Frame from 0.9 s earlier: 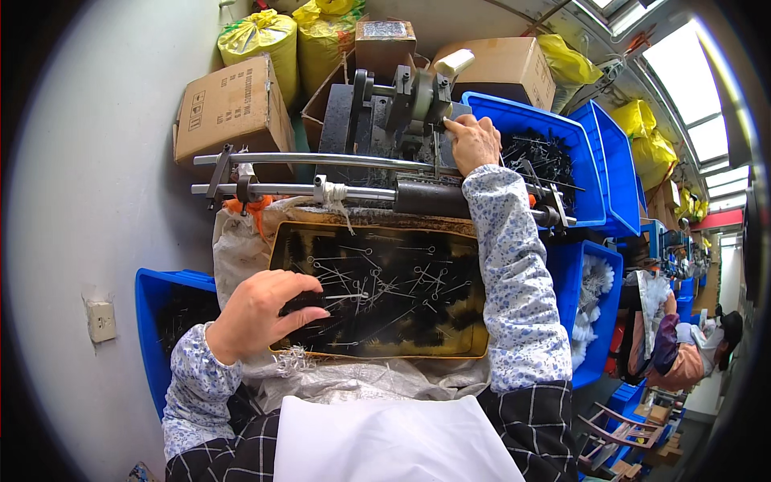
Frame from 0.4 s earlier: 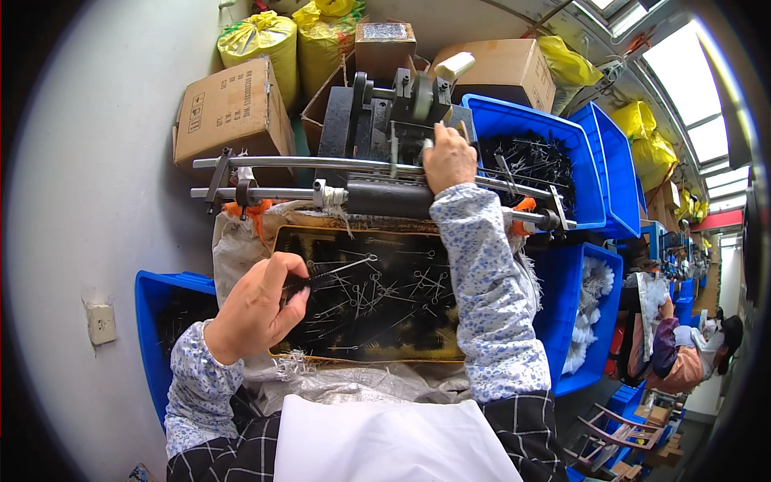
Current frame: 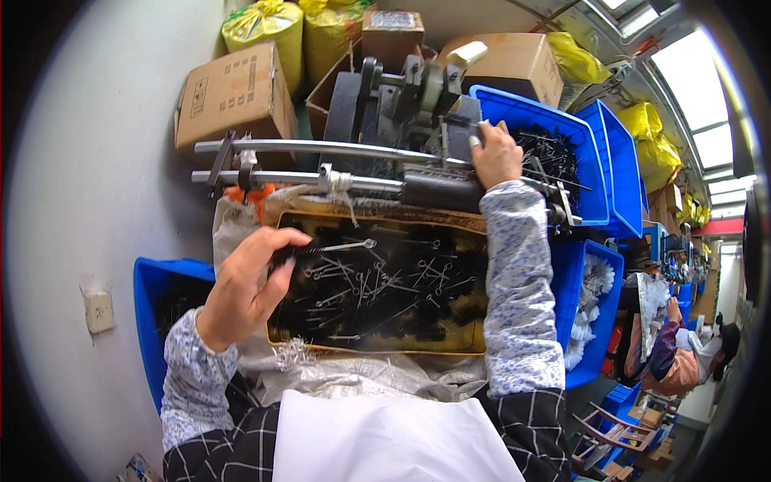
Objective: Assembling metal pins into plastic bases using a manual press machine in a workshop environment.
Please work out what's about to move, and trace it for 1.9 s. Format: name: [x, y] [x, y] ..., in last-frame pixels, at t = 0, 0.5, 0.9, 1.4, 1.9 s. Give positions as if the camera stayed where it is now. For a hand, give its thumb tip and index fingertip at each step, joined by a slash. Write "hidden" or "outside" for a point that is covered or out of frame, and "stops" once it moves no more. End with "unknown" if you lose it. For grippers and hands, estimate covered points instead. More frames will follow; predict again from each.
black bristle brush with wire loop handle: [325, 248] [376, 235] [442, 140] [465, 122] [463, 124]
left hand: [293, 263]/[305, 240] [341, 257]/[341, 238] [299, 305]/[294, 276] [284, 324]/[295, 301] [276, 290]/[281, 266]
right hand: [476, 137]/[483, 127] [527, 143]/[526, 132] [454, 163]/[446, 150] [471, 129]/[465, 116] [469, 138]/[479, 122]

